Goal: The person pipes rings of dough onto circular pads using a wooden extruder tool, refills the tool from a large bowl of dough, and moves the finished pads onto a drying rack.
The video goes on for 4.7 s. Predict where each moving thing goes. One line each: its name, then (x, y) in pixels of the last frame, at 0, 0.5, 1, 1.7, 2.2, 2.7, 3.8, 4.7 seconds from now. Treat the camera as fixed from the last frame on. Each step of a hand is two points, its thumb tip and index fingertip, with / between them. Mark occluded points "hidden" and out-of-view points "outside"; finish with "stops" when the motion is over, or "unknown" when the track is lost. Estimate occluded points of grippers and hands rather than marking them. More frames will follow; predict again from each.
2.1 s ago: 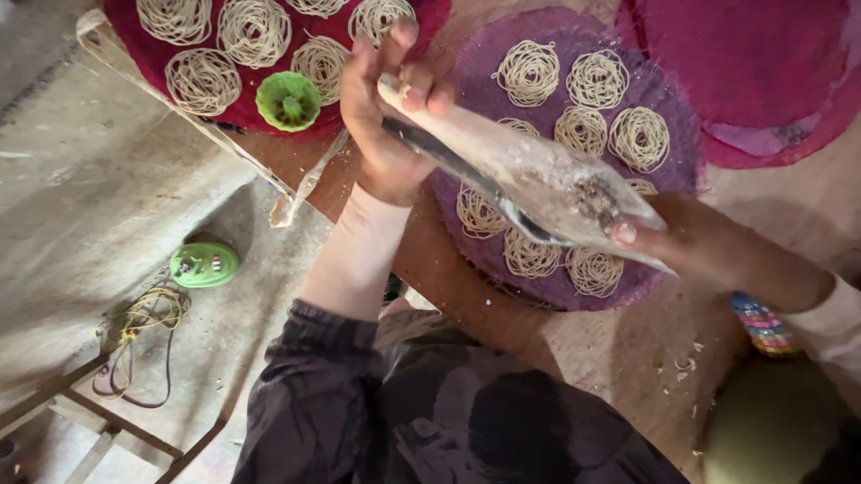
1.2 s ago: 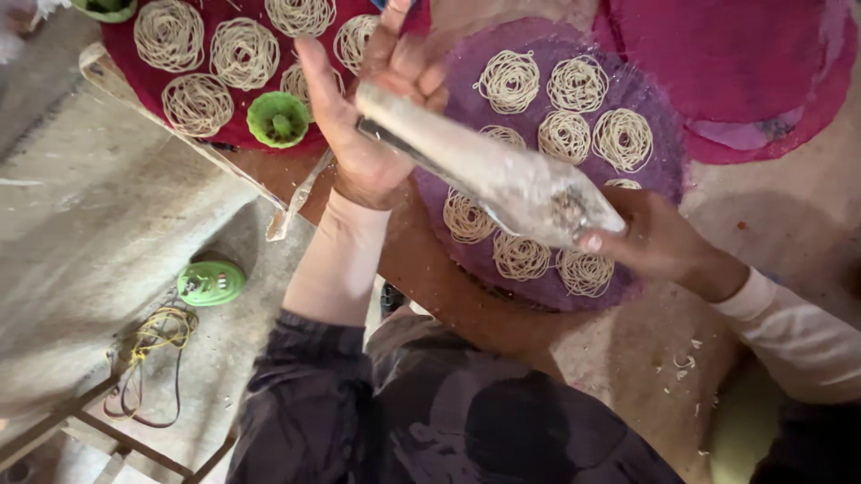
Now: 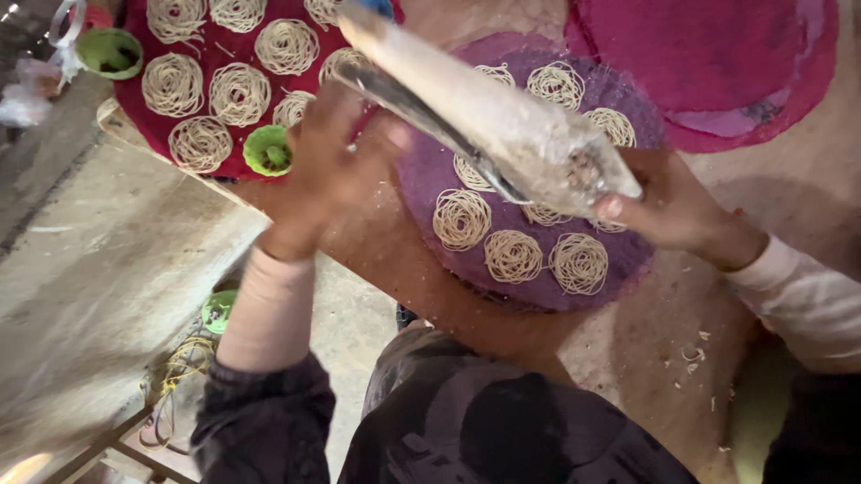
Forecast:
wooden extruder plunger with long handle: (572, 165) (495, 85) (481, 76) (471, 69) (478, 78) (510, 78) (486, 38) (187, 244)
metal extruder barrel with handles: (506, 188) (451, 128) (446, 117) (435, 110) (443, 120) (462, 113) hidden (251, 271)
dark pink round mesh pad: (693, 43) (693, 43) (693, 43) (693, 43) (693, 43) (693, 43) (693, 43) outside
left hand: (405, 123)/(408, 87) outside/(262, 22) outside/(287, 43) outside/(259, 24) (240, 6)/(276, 43) (390, 18)/(405, 12) (434, 49)/(432, 36) (263, 225)/(275, 233)
right hand: (600, 205)/(577, 177) (532, 85)/(532, 127) (532, 79)/(552, 125) (512, 79)/(561, 107) (520, 88)/(571, 120) (534, 86)/(546, 88) (538, 50)/(530, 76) (658, 85)/(662, 70)

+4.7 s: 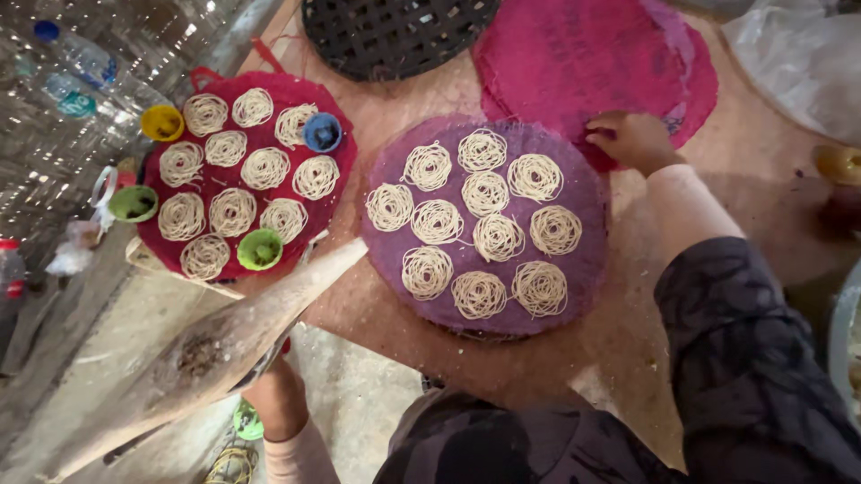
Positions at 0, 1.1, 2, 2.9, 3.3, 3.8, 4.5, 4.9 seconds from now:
wooden extruder plunger with long handle: (199, 356) (240, 312) (216, 331) (300, 297) (435, 213) (485, 241) (545, 272) (615, 261)
metal extruder barrel with handles: (256, 370) (271, 346) (257, 357) (317, 336) (387, 275) (418, 233) (457, 285) (480, 277)
dark pink round mesh pad: (587, 67) (698, 103) (548, 98) (475, 249) stops
left hand: (261, 327)/(274, 332) (293, 303)/(293, 293) (282, 310)/(272, 297) (345, 285)/(336, 266) (437, 259)/(405, 200) (482, 253)/(462, 202) (439, 323)/(453, 301) (477, 303)/(487, 278)
right hand: (591, 137)/(591, 124) (610, 121)/(594, 117) (557, 132)/(531, 109) (496, 325)/(494, 277) (497, 241)/(512, 246) (514, 175)/(515, 159) (528, 273)/(529, 206) (606, 225)/(627, 196)

